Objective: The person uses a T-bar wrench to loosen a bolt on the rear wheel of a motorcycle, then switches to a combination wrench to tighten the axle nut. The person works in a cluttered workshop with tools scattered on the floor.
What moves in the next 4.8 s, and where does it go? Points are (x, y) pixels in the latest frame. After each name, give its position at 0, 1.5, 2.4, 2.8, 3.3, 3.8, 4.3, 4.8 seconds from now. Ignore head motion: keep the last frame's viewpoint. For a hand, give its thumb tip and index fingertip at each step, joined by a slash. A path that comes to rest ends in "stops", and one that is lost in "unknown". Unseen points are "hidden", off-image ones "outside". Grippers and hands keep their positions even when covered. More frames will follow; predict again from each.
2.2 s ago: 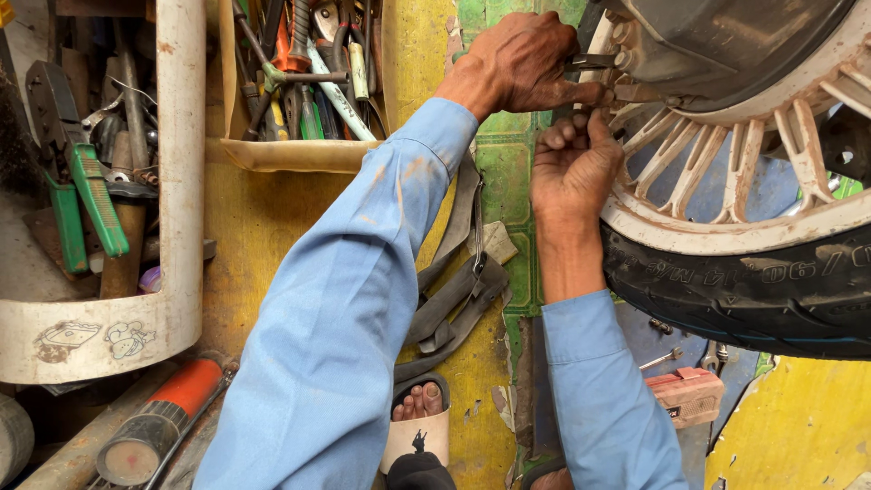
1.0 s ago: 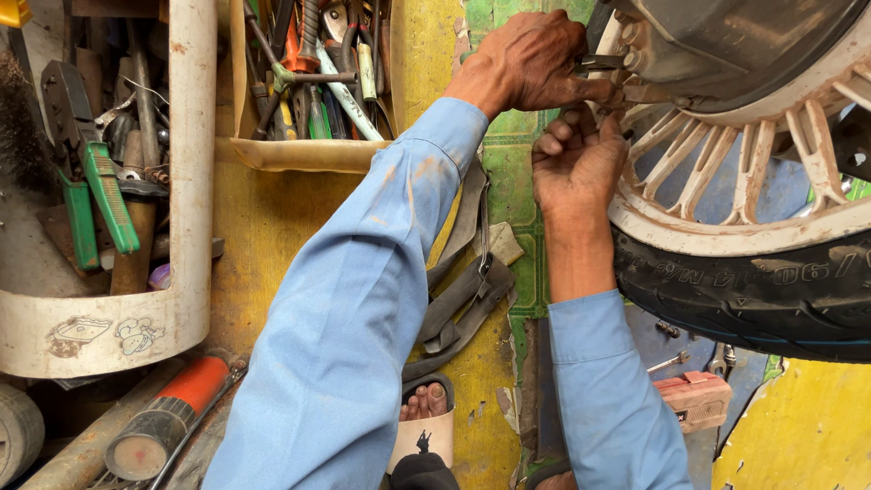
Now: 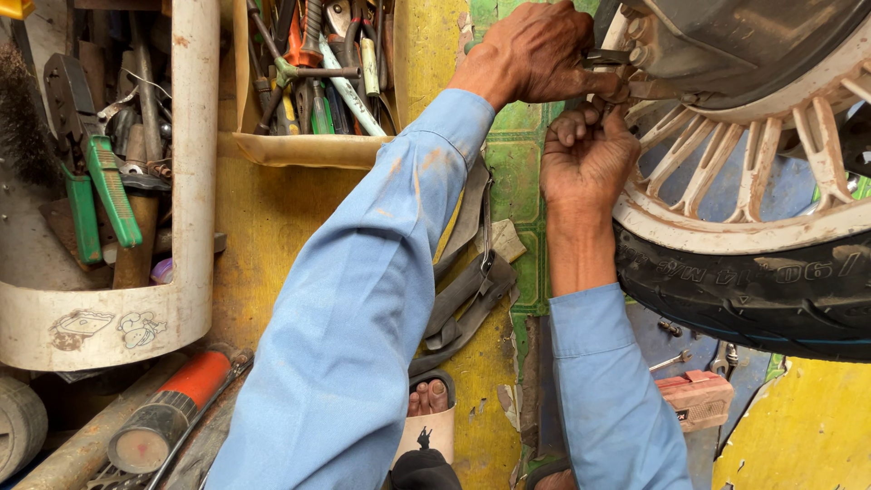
pliers with green and yellow handles: (596, 59) hidden hidden hidden (471, 181) stops
white spoked motorcycle wheel with black tire: (755, 170) (758, 159) (730, 166) (740, 165) (746, 156) (750, 157) (729, 151) (732, 160)
left hand: (613, 85)/(565, 61) (617, 63)/(561, 107) (610, 69)/(583, 93) (573, 64)/(559, 86) (591, 145)/(559, 136) (624, 100)/(603, 113) (601, 100)/(621, 112) (593, 103)/(618, 110)
right hand: (621, 97)/(603, 93) (703, 352)/(836, 343) (637, 284)/(774, 275) (640, 288)/(761, 288) (635, 279)/(714, 258) (615, 272)/(703, 268) (580, 244)/(642, 228) (564, 234)/(601, 212)

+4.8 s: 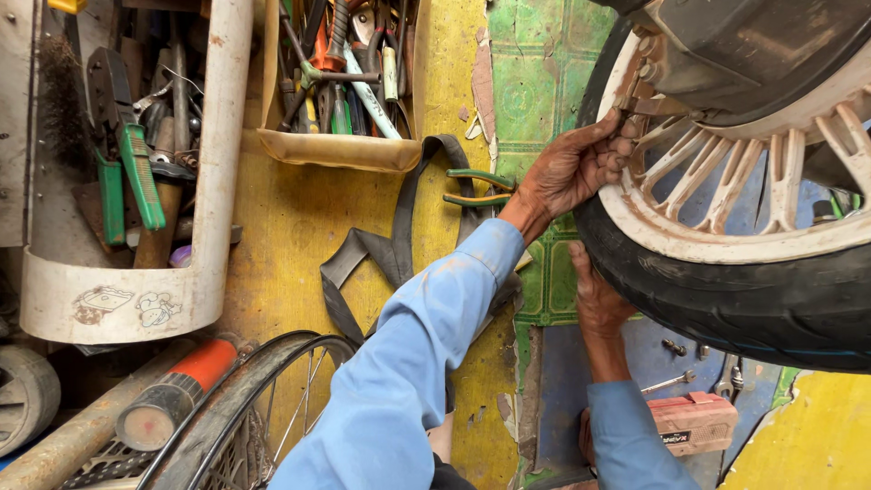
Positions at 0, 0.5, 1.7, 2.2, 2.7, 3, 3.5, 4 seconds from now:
pliers with green and yellow handles: (485, 188) (485, 188) (511, 196) (526, 145) (548, 69) (547, 90) (500, 138) (547, 143)
silver combination wrench: (493, 246) (493, 246) (493, 246) (484, 229) (524, 232) (546, 222) (506, 246) hidden
gray rubber inner tube: (391, 259) (391, 259) (391, 259) (444, 292) (440, 307) stops
left hand: (605, 118)/(629, 126) (622, 116)/(629, 138) (510, 190)/(506, 168) (522, 150)/(511, 133) (524, 95)/(533, 80) (542, 117)/(539, 92) (516, 131)/(508, 137) (541, 159)/(535, 141)
right hand: (572, 246)/(610, 227) (633, 299)/(692, 282) (589, 308)/(605, 300) (486, 242)/(498, 236) (521, 250)/(523, 248) (524, 230)/(525, 244) (504, 253)/(510, 248) (526, 208)/(509, 204)

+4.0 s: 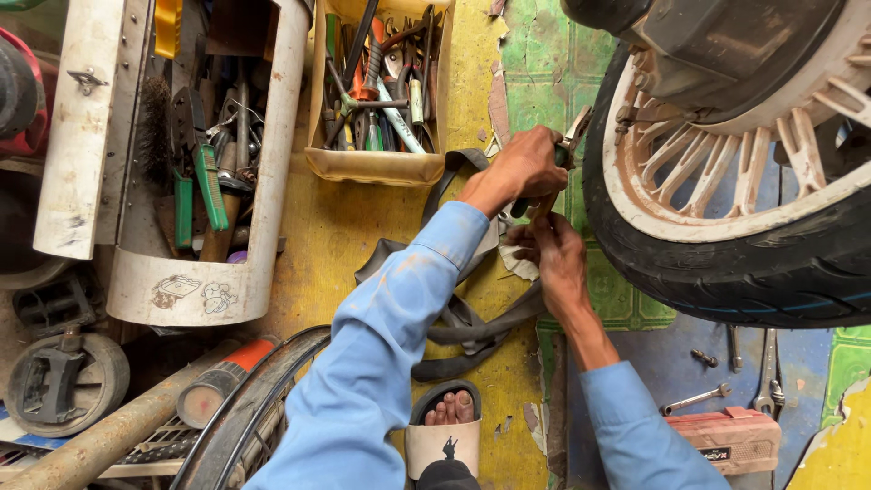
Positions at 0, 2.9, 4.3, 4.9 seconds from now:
pliers with green and yellow handles: (559, 155) (606, 89) stops
silver combination wrench: hidden (530, 229) (578, 172) (592, 133)
left hand: (557, 173)/(550, 158) (572, 95)/(577, 89) (570, 104)/(581, 91) (568, 110)/(572, 103)
right hand: (544, 218)/(528, 216) (512, 252)/(529, 248) (613, 149)/(606, 150) (625, 121)/(617, 111)

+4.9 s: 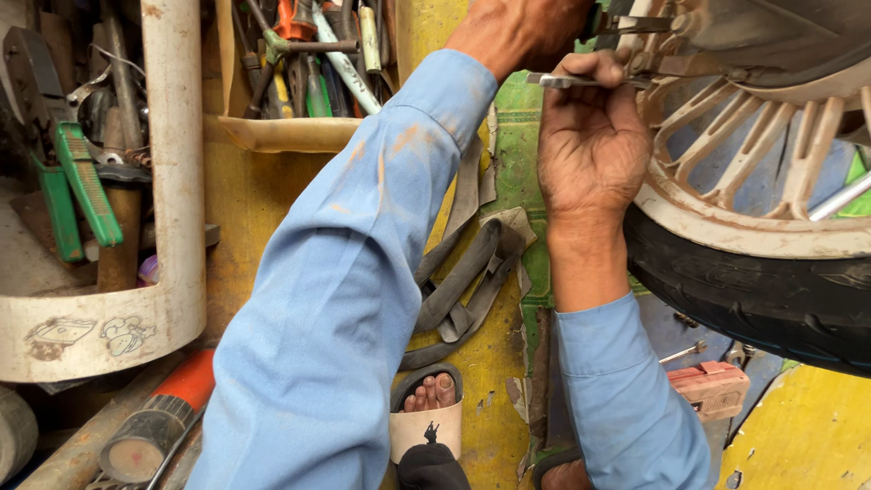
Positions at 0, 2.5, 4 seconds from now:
silver combination wrench: (592, 82) (503, 255) (569, 120)
right hand: (634, 68)/(628, 55) (500, 276)/(508, 253) (557, 126)/(552, 107)

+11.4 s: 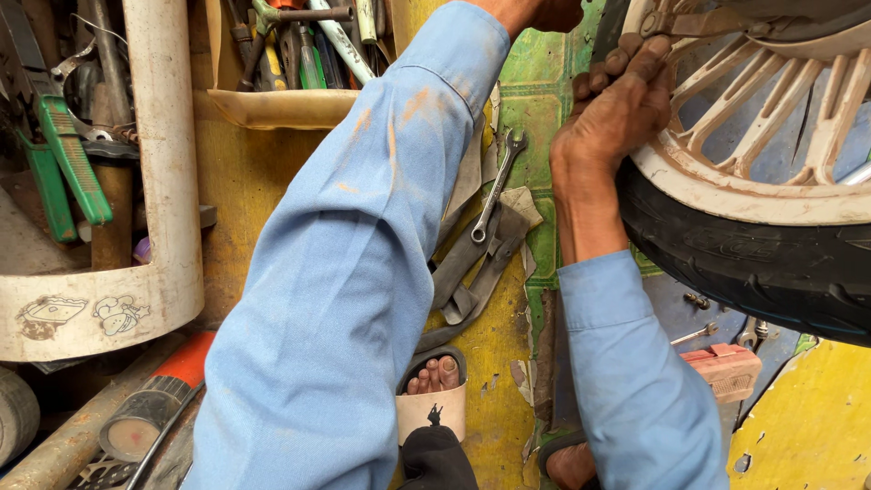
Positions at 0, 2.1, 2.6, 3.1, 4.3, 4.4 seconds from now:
right hand: (676, 22)/(637, 32) (615, 284)/(611, 278) (775, 294)/(774, 301) (731, 303)/(748, 316) (558, 215)/(574, 192) (559, 215)/(574, 194)

